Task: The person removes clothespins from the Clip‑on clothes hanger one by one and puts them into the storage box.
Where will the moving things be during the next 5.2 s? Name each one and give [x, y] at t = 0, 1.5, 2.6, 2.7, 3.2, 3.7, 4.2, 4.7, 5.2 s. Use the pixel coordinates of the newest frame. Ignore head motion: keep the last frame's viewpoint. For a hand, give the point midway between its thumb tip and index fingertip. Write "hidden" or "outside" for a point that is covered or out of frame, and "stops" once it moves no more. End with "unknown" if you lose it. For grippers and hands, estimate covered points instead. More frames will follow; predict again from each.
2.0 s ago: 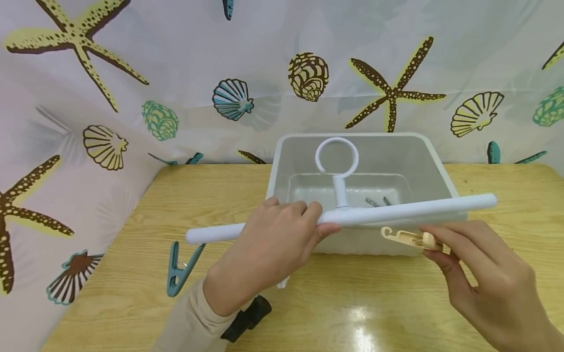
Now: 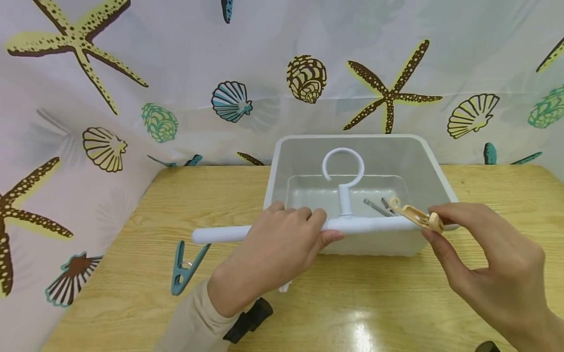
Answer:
pale blue clip-on clothes hanger: [346, 225] [350, 231] [351, 232] [351, 233] [350, 234] [352, 237] [353, 238] [352, 237] [347, 234]
beige clothespin: [420, 217] [416, 178] [415, 154] [416, 152] [412, 147] [416, 147] [404, 146] [394, 149] [377, 168]
right hand: [402, 218] [404, 189] [410, 155] [411, 154] [406, 149] [406, 150] [398, 150] [384, 153] [370, 166]

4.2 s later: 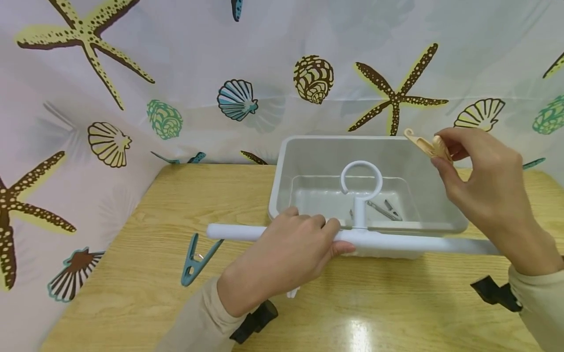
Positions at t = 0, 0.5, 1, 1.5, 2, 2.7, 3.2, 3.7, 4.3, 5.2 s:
pale blue clip-on clothes hanger: [360, 239] [359, 238] [354, 235] [351, 233] [353, 232] [349, 225] [346, 218] [350, 225] [357, 227] [374, 206]
beige clothespin: [429, 146] [415, 150] [394, 168] [391, 171] [384, 215] stops
white clothespin: [293, 293] [293, 292] [289, 289] [287, 287] [290, 286] [285, 282] [284, 280] [283, 283] [289, 286] [309, 243]
left hand: [317, 240] [316, 239] [311, 237] [309, 236] [311, 237] [306, 230] [304, 225] [306, 229] [311, 230] [287, 225]
right hand: [406, 152] [391, 155] [376, 168] [371, 167] [372, 165] [367, 185] [368, 207] [370, 228] [379, 230] [397, 214]

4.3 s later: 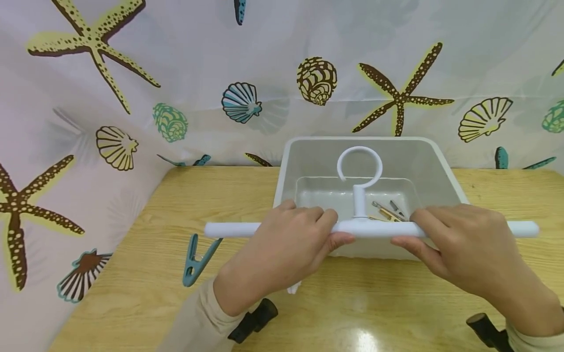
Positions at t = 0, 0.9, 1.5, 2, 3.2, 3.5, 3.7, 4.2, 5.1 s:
pale blue clip-on clothes hanger: [361, 228] [379, 207] [382, 205] [379, 202] [372, 209] [369, 211] [367, 216] stops
white clothespin: [293, 287] [313, 244] [313, 240] [309, 234] [303, 226] [300, 220] [304, 218] [304, 227] [300, 237]
light teal clothespin: hidden hidden [280, 217] [273, 230] [257, 222] [257, 220] [255, 220] [259, 218] [263, 220]
left hand: [315, 232] [290, 227] [286, 234] [289, 251] [287, 220] [285, 220] [286, 220] [287, 225] [282, 238]
right hand: [384, 231] [402, 215] [405, 213] [404, 212] [393, 221] [391, 225] stops

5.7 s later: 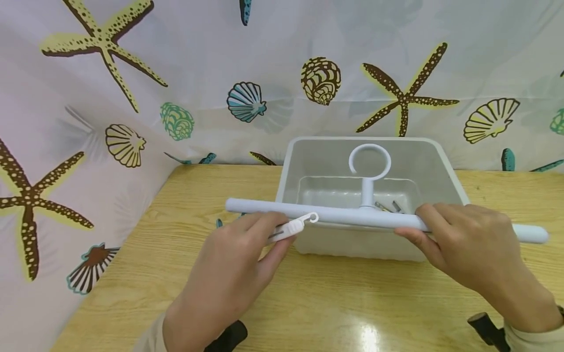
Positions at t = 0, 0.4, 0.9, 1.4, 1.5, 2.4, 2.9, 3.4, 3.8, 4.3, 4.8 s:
pale blue clip-on clothes hanger: [368, 217] [370, 219] [373, 222] [377, 222] [379, 223] [380, 228] [380, 229] [380, 229] [382, 229] [388, 231] [399, 236]
white clothespin: [293, 227] [292, 222] [296, 215] [300, 204] [301, 203] [306, 196] [303, 193] [300, 186] [297, 177] [300, 179] [305, 181]
light teal clothespin: hidden hidden hidden hidden hidden [276, 251] [275, 253] [274, 253] [275, 253] [281, 255] [290, 258]
left hand: [275, 228] [274, 224] [278, 217] [282, 205] [283, 203] [285, 198] [284, 197] [281, 193] [280, 185] stops
right hand: [389, 225] [391, 227] [394, 229] [399, 231] [400, 231] [402, 234] [401, 237] [402, 237] [404, 237] [411, 240] [420, 243]

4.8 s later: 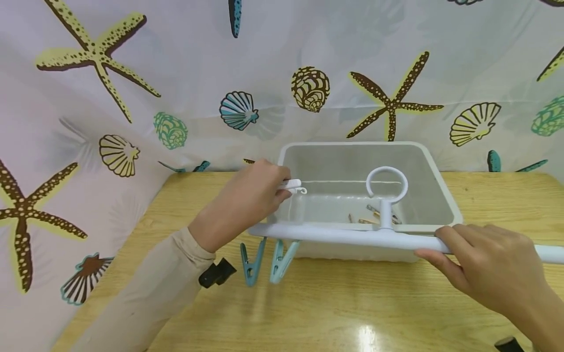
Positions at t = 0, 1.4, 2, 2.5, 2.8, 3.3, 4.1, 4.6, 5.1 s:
pale blue clip-on clothes hanger: [386, 238] [376, 239] [382, 230] [383, 221] [384, 219] [384, 218] [385, 222] [381, 226] [377, 229]
white clothespin: [293, 186] [357, 208] stops
light teal clothespin: [281, 262] [270, 266] [274, 256] [277, 244] [279, 239] [286, 239] [269, 233] [267, 229] [270, 234]
left hand: [274, 191] [279, 183] [250, 194] [257, 236] [262, 244] [276, 232] [258, 231] [253, 230] [255, 238]
right hand: [406, 243] [398, 244] [401, 234] [403, 228] [403, 225] [403, 226] [402, 229] [401, 235] [399, 236]

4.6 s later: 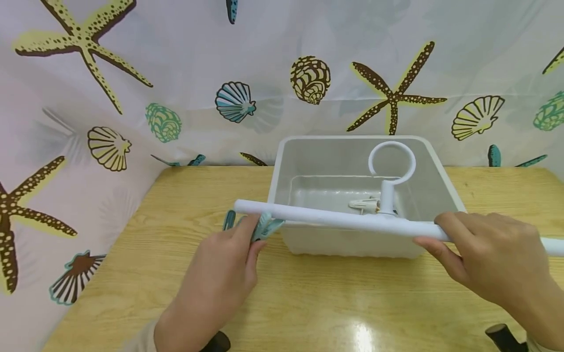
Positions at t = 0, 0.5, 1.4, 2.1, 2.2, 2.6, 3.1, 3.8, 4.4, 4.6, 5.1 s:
pale blue clip-on clothes hanger: [386, 224] [382, 227] [383, 229] [380, 232] [381, 231] [379, 233] [377, 232] [377, 235] stops
light teal clothespin: [266, 227] [269, 232] [267, 254] [242, 243] [235, 238] [235, 236] [243, 226] [248, 217] [253, 215] [256, 209] [262, 202]
left hand: [252, 228] [254, 236] [253, 256] [236, 247] [230, 244] [227, 245] [234, 235] [240, 224] [243, 222] [245, 217] [248, 208]
right hand: [408, 233] [405, 234] [406, 234] [401, 236] [401, 236] [399, 238] [397, 237] [398, 239] stops

